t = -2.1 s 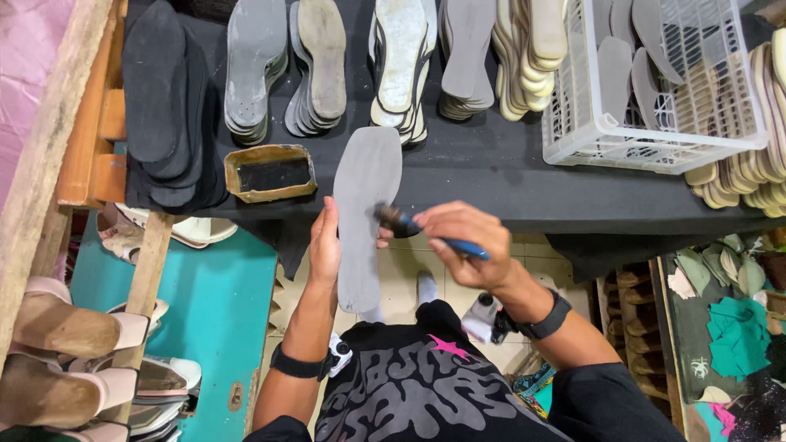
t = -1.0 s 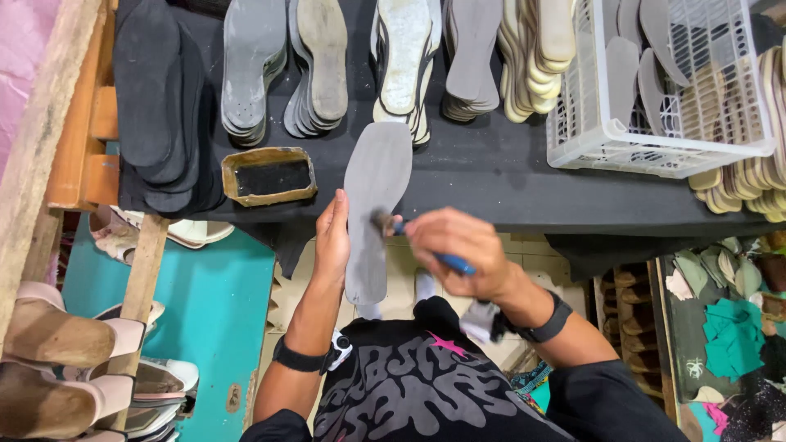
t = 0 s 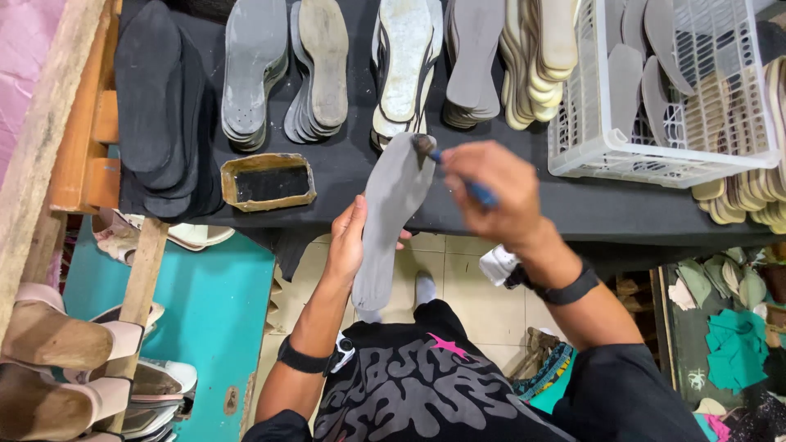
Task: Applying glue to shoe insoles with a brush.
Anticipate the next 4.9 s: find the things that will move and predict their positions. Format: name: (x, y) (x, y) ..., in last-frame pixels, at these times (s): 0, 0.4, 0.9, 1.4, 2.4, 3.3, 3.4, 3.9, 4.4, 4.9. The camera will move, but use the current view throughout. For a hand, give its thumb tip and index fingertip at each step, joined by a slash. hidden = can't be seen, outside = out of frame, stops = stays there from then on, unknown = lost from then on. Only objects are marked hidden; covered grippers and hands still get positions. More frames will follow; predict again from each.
gray shoe insole: (387, 219) (388, 208) (383, 206) (388, 213) (366, 170) (339, 162) (338, 161) (319, 158) (346, 152) (426, 146)
blue-handled glue brush: (454, 172) (430, 234) (422, 217) (482, 159) (393, 229) (397, 286) (410, 287) (421, 279) (477, 269) (593, 262)
left hand: (357, 196)/(391, 199) (349, 190)/(383, 194) (354, 191)/(388, 195) (360, 193)/(395, 204) (329, 167)/(372, 170) (295, 159)/(346, 158) (293, 163)/(342, 157) (278, 176)/(317, 153) (315, 179)/(342, 150) (400, 169)/(423, 144)
right hand: (453, 170)/(457, 159) (428, 244)/(423, 238) (424, 238)/(418, 227) (470, 167)/(470, 158) (397, 248)/(386, 235) (393, 307)/(388, 295) (408, 299)/(404, 292) (416, 297)/(413, 290) (461, 286)/(462, 280) (547, 290)/(547, 280)

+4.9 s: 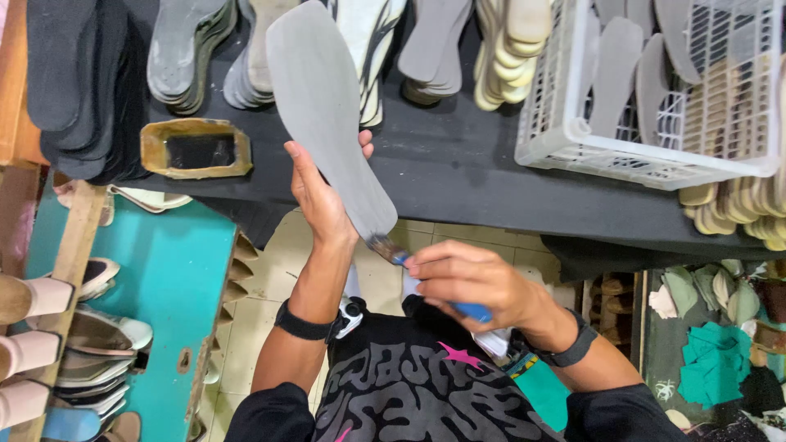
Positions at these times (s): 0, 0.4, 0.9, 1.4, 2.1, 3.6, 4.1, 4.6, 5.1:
gray shoe insole: (325, 123) (390, 126) (385, 150) (219, 239) (132, 227) (579, 226) outside outside (642, 52)
blue-handled glue brush: (429, 279) (491, 277) (501, 267) (426, 201) (220, 141) (228, 132) (228, 132) hidden hidden
left hand: (284, 147)/(330, 120) (358, 150)/(392, 124) (352, 173)/(378, 144) (176, 273)/(207, 228) (82, 243)/(131, 215) (560, 184)/(579, 208) (603, 157)/(619, 176) (446, 132)/(461, 140) (415, 129)/(432, 140)
right hand: (429, 298)/(424, 288) (496, 289)/(492, 284) (507, 284)/(508, 280) (423, 200)/(419, 197) (229, 170)/(192, 154) (655, 219)/(669, 193) outside outside (690, 6)/outside

